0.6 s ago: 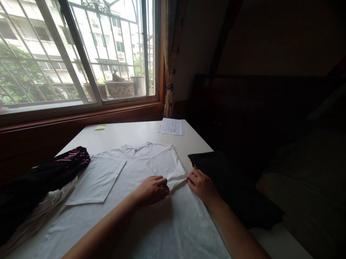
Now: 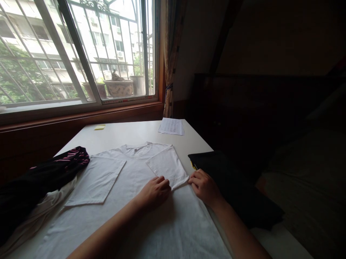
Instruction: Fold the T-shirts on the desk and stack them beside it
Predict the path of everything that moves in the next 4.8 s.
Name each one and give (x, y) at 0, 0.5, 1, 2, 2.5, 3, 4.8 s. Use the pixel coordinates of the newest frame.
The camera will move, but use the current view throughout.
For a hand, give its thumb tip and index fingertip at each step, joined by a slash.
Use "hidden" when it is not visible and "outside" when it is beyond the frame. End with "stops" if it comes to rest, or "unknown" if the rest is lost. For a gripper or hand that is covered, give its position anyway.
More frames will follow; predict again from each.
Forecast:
left hand: (170, 192)/(166, 195) (172, 198)/(177, 184) (172, 196)/(175, 181) (157, 178)/(158, 167) (153, 175)/(153, 164) (130, 182)/(134, 170) (96, 211)/(94, 194)
right hand: (194, 181)/(188, 184) (192, 181)/(186, 182) (191, 179)/(185, 174) (173, 180)/(170, 169) (177, 178)/(178, 165) (190, 196)/(188, 179) (246, 203)/(238, 185)

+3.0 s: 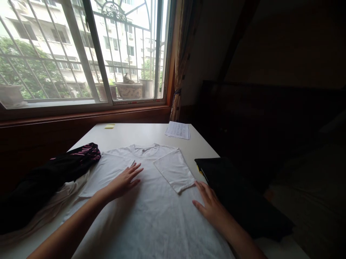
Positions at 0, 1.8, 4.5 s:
white T-shirt: (147, 207) (154, 207) (166, 196)
left hand: (139, 180)/(143, 169) (107, 204)/(104, 188) (130, 153)/(129, 148)
right hand: (196, 199)/(195, 182) (255, 210)/(247, 192) (241, 179)/(245, 176)

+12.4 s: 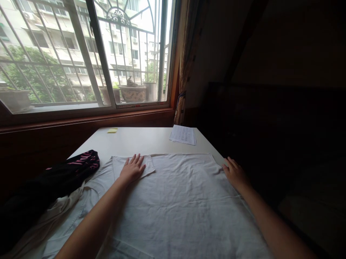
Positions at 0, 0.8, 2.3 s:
white T-shirt: (162, 201) (163, 209) (165, 214)
left hand: (145, 165)/(144, 157) (131, 232)/(141, 213) unknown
right hand: (224, 166)/(224, 160) (238, 192)/(242, 196) (256, 218)/(258, 212)

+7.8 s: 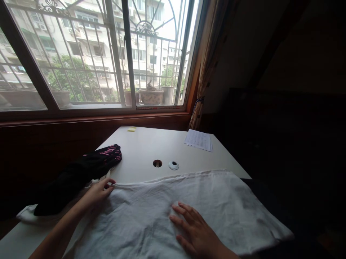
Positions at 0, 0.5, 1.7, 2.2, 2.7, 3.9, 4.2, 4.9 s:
left hand: (115, 186)/(115, 185) (113, 187)/(113, 186) (113, 184)/(117, 182) (112, 186)/(117, 185) (139, 182)/(145, 180) (157, 177)/(159, 179) (157, 178)/(155, 179) (153, 177)/(152, 181)
right hand: (180, 240)/(170, 219) (156, 190)/(155, 185) (163, 179)/(165, 175) (213, 177)/(216, 177) (229, 174)/(231, 176) (226, 166)/(228, 166) (224, 169)/(228, 169) (227, 165)/(229, 168)

